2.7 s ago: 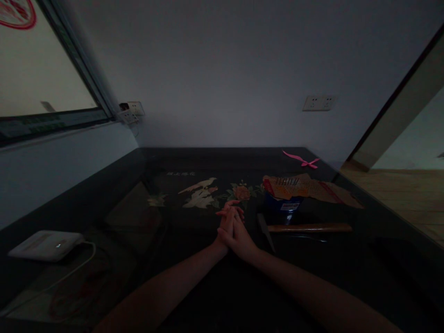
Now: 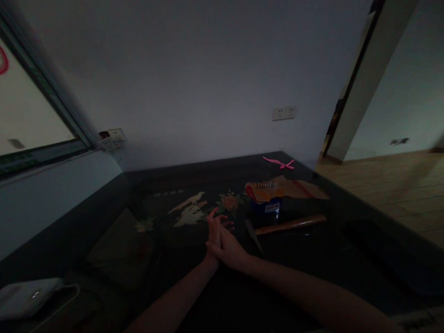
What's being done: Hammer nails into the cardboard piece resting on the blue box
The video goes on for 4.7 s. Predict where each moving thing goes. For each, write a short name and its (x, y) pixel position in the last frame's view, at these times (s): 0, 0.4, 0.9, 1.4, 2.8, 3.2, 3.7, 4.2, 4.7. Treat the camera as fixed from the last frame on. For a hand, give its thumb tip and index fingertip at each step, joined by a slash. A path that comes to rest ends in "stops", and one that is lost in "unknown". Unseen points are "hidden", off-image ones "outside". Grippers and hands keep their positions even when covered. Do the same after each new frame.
hammer with wooden handle: (284, 226) (284, 226) (284, 226) (284, 226) hidden (196, 224) (188, 220) (189, 213) (189, 213)
left hand: (219, 217)/(216, 209) (227, 224)/(234, 217) (232, 224)/(236, 219) (233, 226)/(237, 221) unknown
right hand: (208, 246)/(206, 221) (237, 236)/(230, 227) (276, 199)/(282, 191) (282, 200)/(291, 188) unknown

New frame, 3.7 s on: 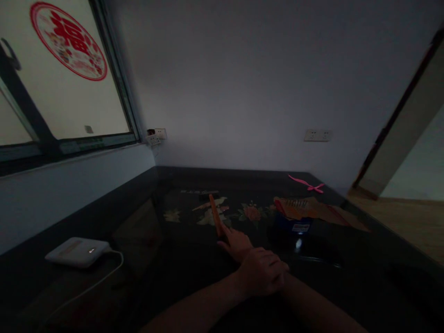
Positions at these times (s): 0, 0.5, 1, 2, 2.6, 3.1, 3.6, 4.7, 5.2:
torn cardboard piece with red stripes: (316, 210) (316, 210) (316, 212) (277, 225) (277, 226) (274, 227) stops
blue box: (293, 226) (293, 226) (293, 225) (256, 254) stops
small metal nails: hidden hidden hidden (252, 221) (251, 222) (191, 221) (179, 233) hidden hidden
left hand: (282, 276)/(287, 269) (272, 254)/(282, 254) (270, 251)/(279, 252) (249, 228)/(251, 221) (249, 223)/(249, 225) (193, 221)/(191, 222) (180, 233)/(180, 234) (239, 223)/(242, 220) (254, 223)/(254, 224)
right hand: (221, 243)/(221, 227) (320, 231)/(323, 221) (308, 210)/(314, 203) (266, 238)/(268, 218) stops

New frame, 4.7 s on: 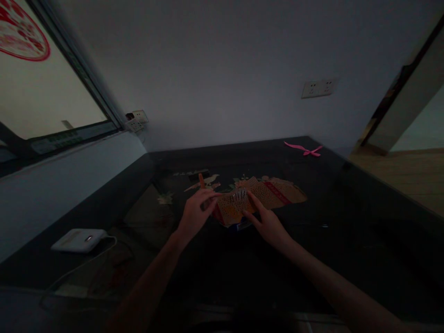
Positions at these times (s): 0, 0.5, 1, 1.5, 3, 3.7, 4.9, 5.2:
small metal nails: (232, 198) (234, 195) (215, 187) (163, 214) hidden hidden hidden hidden
small metal nails: (239, 196) (239, 196) (239, 196) (239, 196) (239, 193) (238, 193) (167, 219) hidden
left hand: (215, 200)/(220, 197) (233, 198)/(234, 199) (213, 187)/(214, 188) (164, 212)/(162, 214) (240, 197)/(242, 198) (237, 193)/(238, 195) (164, 221)/(166, 221) (169, 220)/(171, 217)

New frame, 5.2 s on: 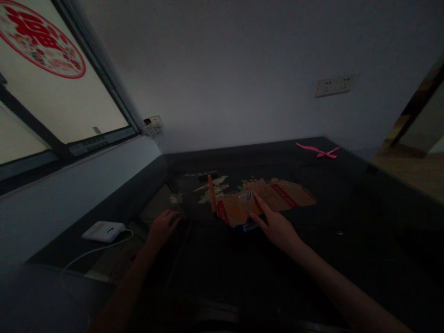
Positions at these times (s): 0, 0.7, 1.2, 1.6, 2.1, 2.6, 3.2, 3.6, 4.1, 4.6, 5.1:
torn cardboard piece with red stripes: (264, 198) (264, 198) (265, 198) (264, 198) (263, 199) (260, 199) (211, 219) (203, 196) (204, 182) (192, 181) (188, 181)
blue box: (246, 227) (246, 227) (246, 227) (246, 227) (246, 227) (246, 227) (204, 255) (196, 223) (195, 203) (182, 200) (180, 199)
small metal nails: (249, 196) (250, 195) (245, 188) (192, 198) (175, 214) (174, 215) hidden hidden hidden hidden hidden
left hand: (179, 218)/(181, 215) (252, 197)/(251, 199) (245, 187)/(246, 191) (193, 199)/(193, 199) (174, 212)/(173, 211) (174, 213)/(174, 212) (177, 214)/(180, 211) unknown
right hand: (252, 214)/(256, 195) (252, 213)/(256, 195) (252, 213)/(255, 196) (253, 213)/(256, 195) (252, 213)/(256, 195) (251, 213)/(252, 194) (208, 238)/(207, 211) (196, 209)/(199, 192) (194, 192)/(200, 179) (179, 189)/(189, 178) (179, 192)/(181, 178)

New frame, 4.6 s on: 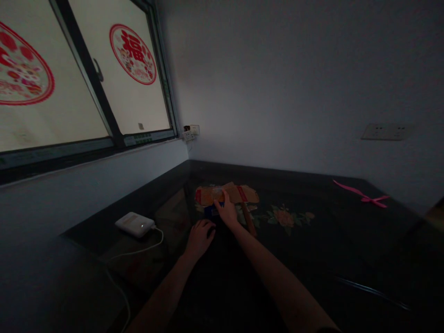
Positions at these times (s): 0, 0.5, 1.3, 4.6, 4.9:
hammer with wooden handle: (248, 217) (248, 217) (249, 214) (241, 241) (241, 241)
left hand: (213, 231)/(216, 227) (213, 230)/(216, 227) (217, 231)/(218, 225) (313, 300)/(317, 295) (286, 241)/(293, 243)
right hand: (215, 200)/(224, 190) (217, 203)/(220, 189) (246, 238)/(239, 231) unknown

